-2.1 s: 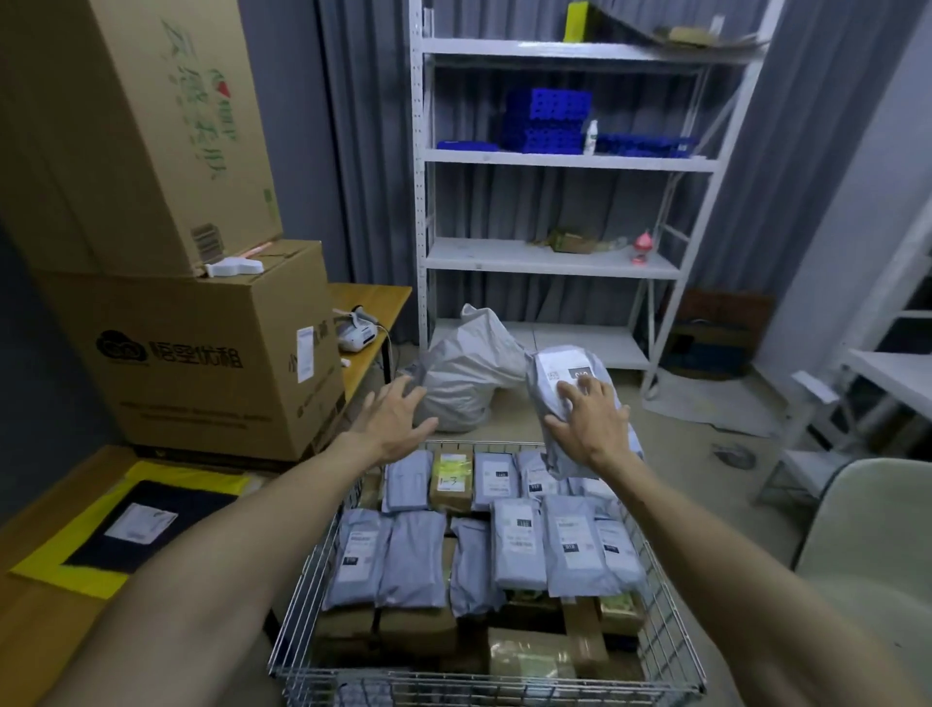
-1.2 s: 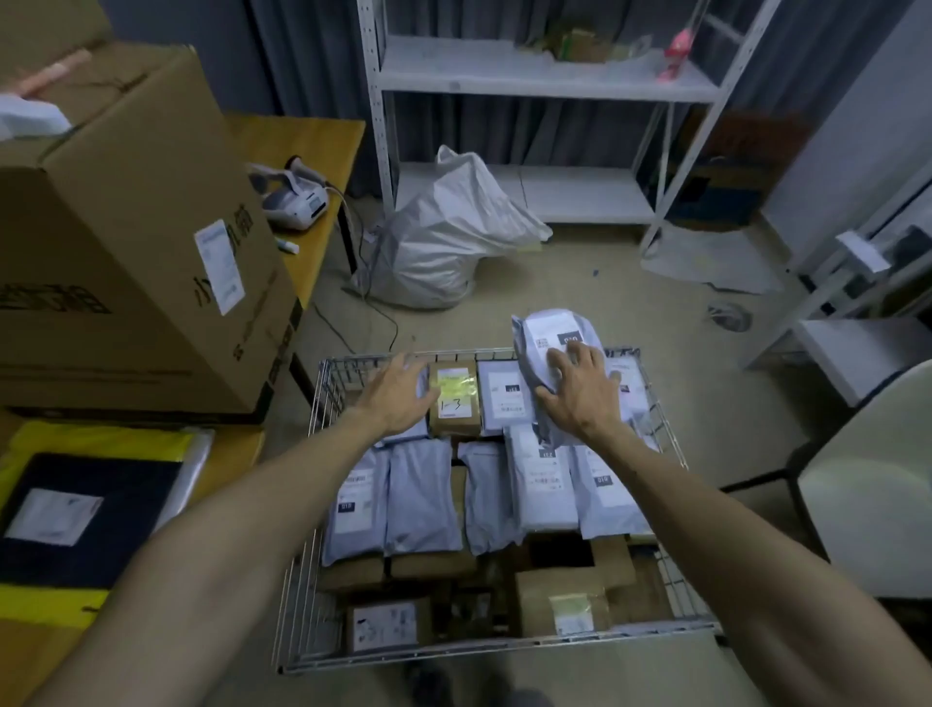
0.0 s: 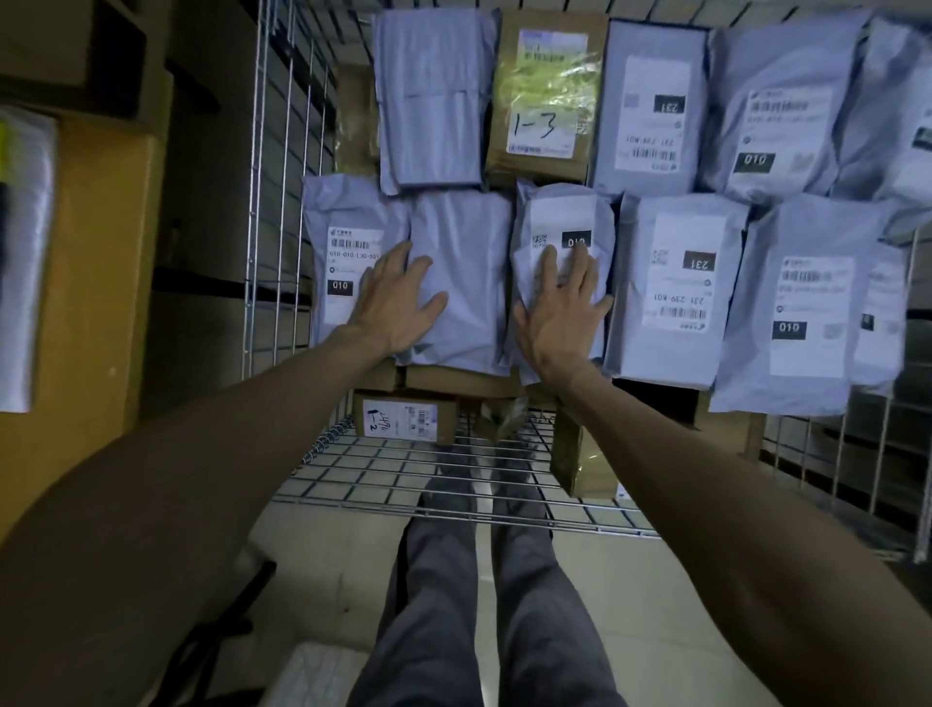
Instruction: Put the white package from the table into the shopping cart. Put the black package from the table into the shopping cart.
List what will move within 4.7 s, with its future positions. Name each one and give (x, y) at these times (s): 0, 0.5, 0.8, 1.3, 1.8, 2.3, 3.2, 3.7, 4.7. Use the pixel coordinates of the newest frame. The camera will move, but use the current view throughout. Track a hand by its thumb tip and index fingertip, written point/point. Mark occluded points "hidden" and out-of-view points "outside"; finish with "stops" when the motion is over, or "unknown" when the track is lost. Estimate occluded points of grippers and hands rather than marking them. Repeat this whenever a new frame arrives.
small gray-white parcel: (561, 274) (557, 278) (554, 297) stops
left hand: (440, 292)/(422, 258) (422, 260)/(408, 208) (373, 209)/(357, 124) unknown
right hand: (520, 297)/(554, 248) (527, 294)/(556, 243) (559, 220)/(608, 106) unknown

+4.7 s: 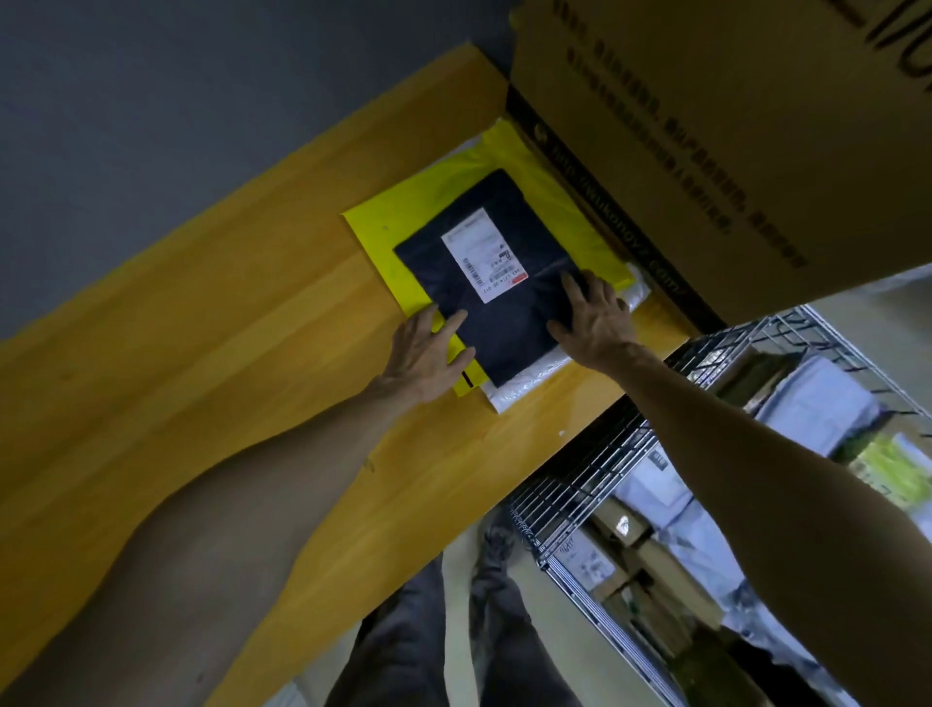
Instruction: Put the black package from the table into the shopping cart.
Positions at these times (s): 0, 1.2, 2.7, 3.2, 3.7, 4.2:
black plastic mailer: (495, 277) (503, 312) (499, 303) (554, 243) (666, 285) outside
left hand: (470, 345)/(459, 307) (485, 362)/(477, 318) (472, 364)/(454, 292) (512, 351)/(482, 231) (574, 413)/(574, 240) outside/(910, 590)
right hand: (550, 323)/(571, 271) (537, 345)/(544, 333) (531, 359)/(543, 312) (607, 336)/(631, 257) (717, 426)/(790, 314) outside

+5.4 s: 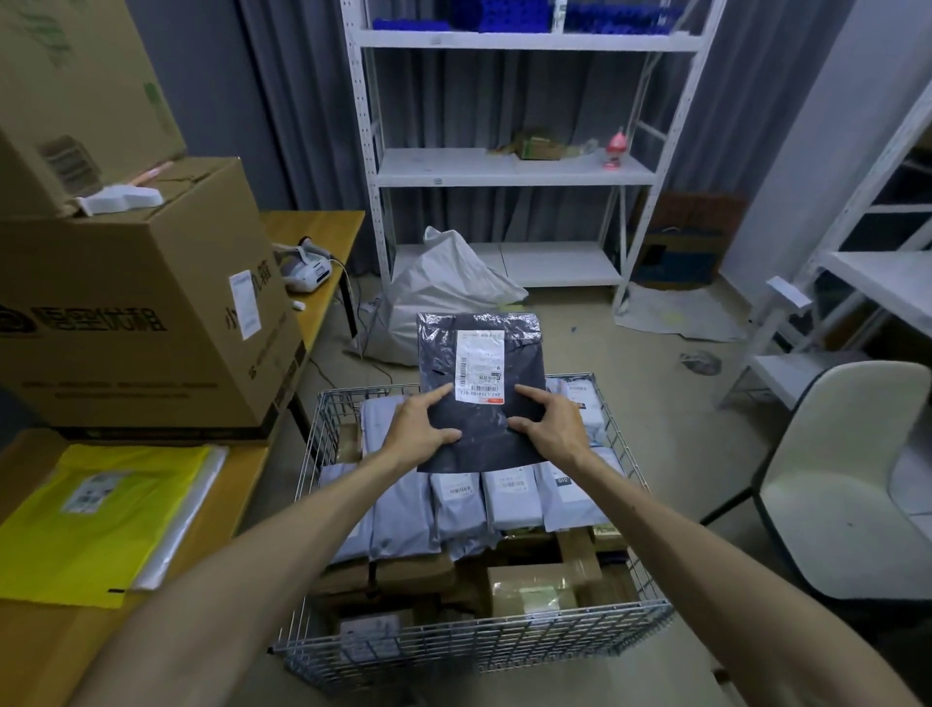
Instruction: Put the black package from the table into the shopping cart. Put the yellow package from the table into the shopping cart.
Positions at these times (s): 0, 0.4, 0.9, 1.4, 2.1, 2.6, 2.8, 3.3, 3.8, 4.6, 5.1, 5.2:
black plastic mailer: (481, 391) (469, 375) (487, 413) (483, 424) (473, 426) stops
left hand: (460, 438)/(448, 385) (443, 408)/(439, 368) (467, 430)/(461, 400) (470, 438)/(461, 414) (453, 436)/(443, 417) (434, 420)/(422, 401) (414, 401)/(402, 381) (339, 399)/(310, 372) (121, 440)/(62, 409) outside outside outside
right hand: (509, 421)/(518, 386) (486, 395)/(495, 368) (501, 424)/(508, 405) (498, 429)/(502, 414) (494, 435)/(504, 428) (478, 427)/(490, 415) (474, 413)/(487, 402) (407, 385)/(410, 353) (234, 384)/(236, 346) outside/(5, 403) (6, 441)/(24, 396) (6, 437)/(26, 394)

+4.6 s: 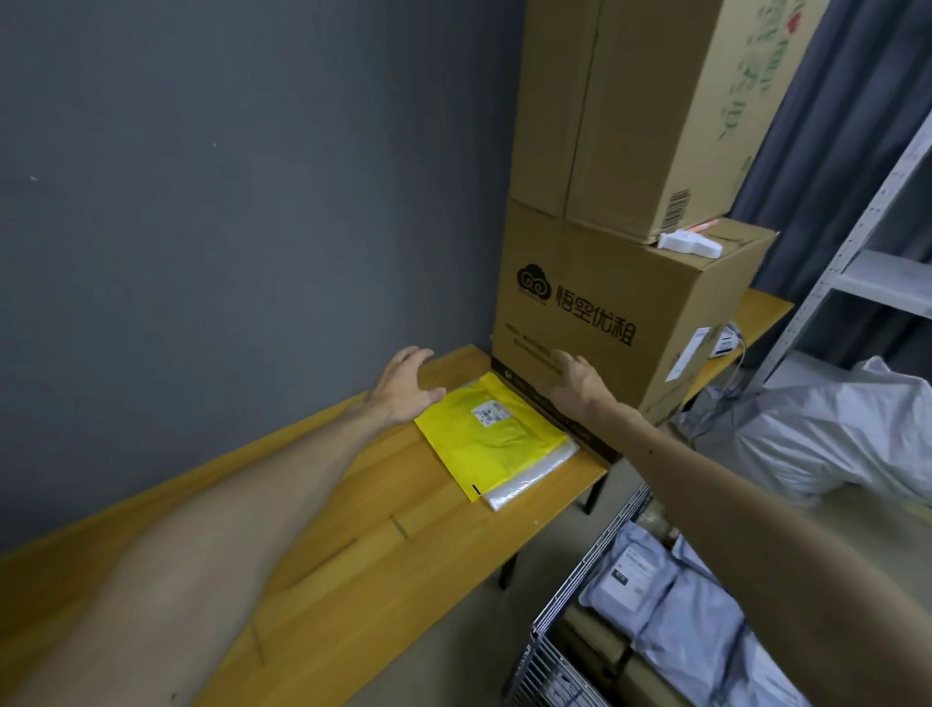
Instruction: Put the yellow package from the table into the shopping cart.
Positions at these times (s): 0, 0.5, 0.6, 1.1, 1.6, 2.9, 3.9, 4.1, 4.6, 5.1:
yellow plastic mailer: (489, 433) (489, 433) (489, 433) (489, 433) (489, 433) (461, 457) (467, 464) (469, 466) (481, 450) (485, 408)
left hand: (443, 390)/(428, 350) (448, 369)/(435, 338) (450, 362)/(437, 333) (448, 387)/(440, 366) (450, 421)/(448, 407) (420, 459)/(418, 447) (426, 462)/(430, 449) (427, 471)/(434, 448) (435, 459)/(436, 421) (444, 410)/(436, 376)
right hand: (540, 383)/(558, 352) (527, 370)/(542, 346) (525, 366)/(540, 344) (511, 391)/(526, 378) (504, 446)/(522, 433) (486, 478)/(500, 466) (492, 491)/(501, 470) (492, 481)/(502, 470) (517, 467)/(528, 448) (530, 424)/(543, 405)

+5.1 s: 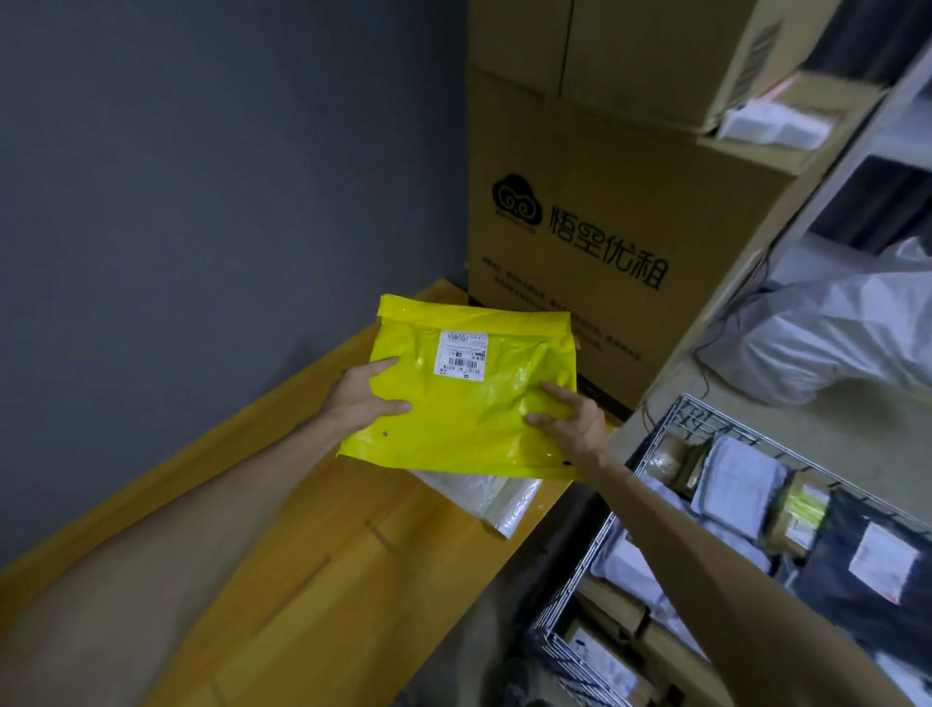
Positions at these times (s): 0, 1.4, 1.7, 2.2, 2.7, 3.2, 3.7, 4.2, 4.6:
yellow plastic mailer: (466, 388) (902, 583) outside (851, 571) (774, 562) (719, 576) (692, 574) (704, 574) (691, 582)
left hand: (411, 411)/(395, 358) (812, 602)/(814, 494) (892, 660)/(882, 540) (796, 579)/(790, 490) (721, 554)/(718, 490) (675, 565)/(674, 514) (646, 565)/(645, 519) (644, 562)/(645, 528) (687, 567)/(668, 527)
right hand: (528, 417)/(542, 384) outside outside outside (858, 645)/(884, 621) (783, 633)/(797, 622) (740, 641)/(760, 623) (759, 661)/(778, 651) (805, 655)/(817, 619)

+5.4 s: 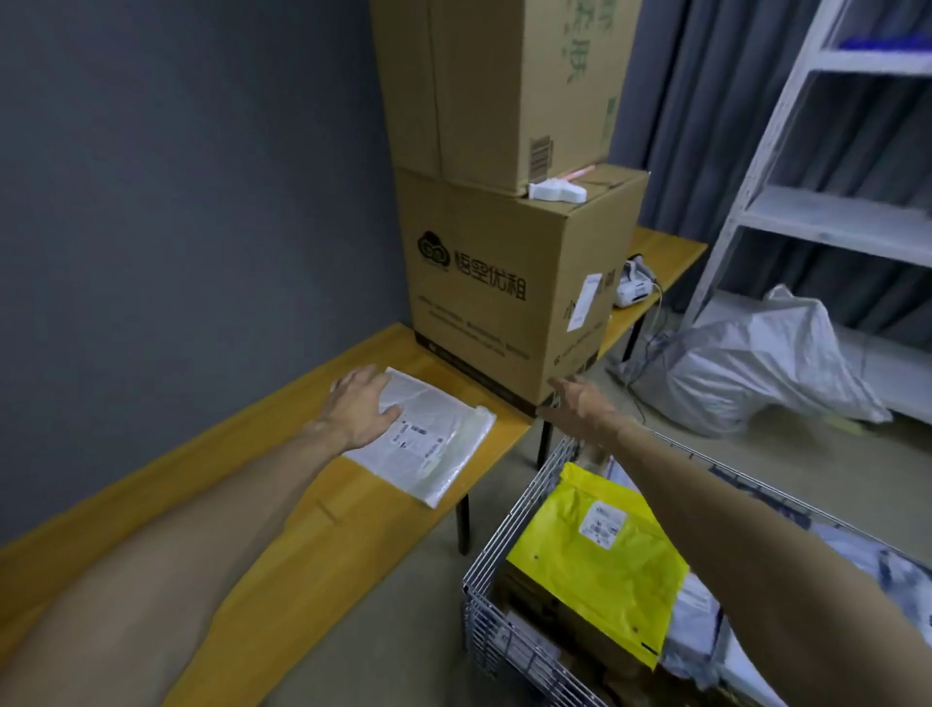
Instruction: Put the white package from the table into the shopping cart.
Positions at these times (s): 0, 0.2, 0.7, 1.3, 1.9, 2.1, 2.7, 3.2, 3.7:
white bubble mailer: (415, 434) (415, 434) (415, 434) (415, 434) (415, 434) (415, 434) (399, 435) (392, 444) (399, 462)
left hand: (399, 403)/(385, 371) (344, 410)/(331, 381) (291, 410)/(273, 382) (353, 416)/(333, 398) (380, 449)/(365, 437) (383, 455)/(370, 443) (371, 461)/(363, 451) (374, 477)/(360, 460) (381, 487)/(368, 464)
right hand: (535, 410)/(551, 387) (491, 404)/(511, 366) (437, 387)/(445, 350) (462, 381)/(464, 355) (451, 424)/(454, 401) (442, 435)/(446, 412) (418, 463)/(431, 447) (436, 467)/(439, 437) (435, 474)/(432, 453)

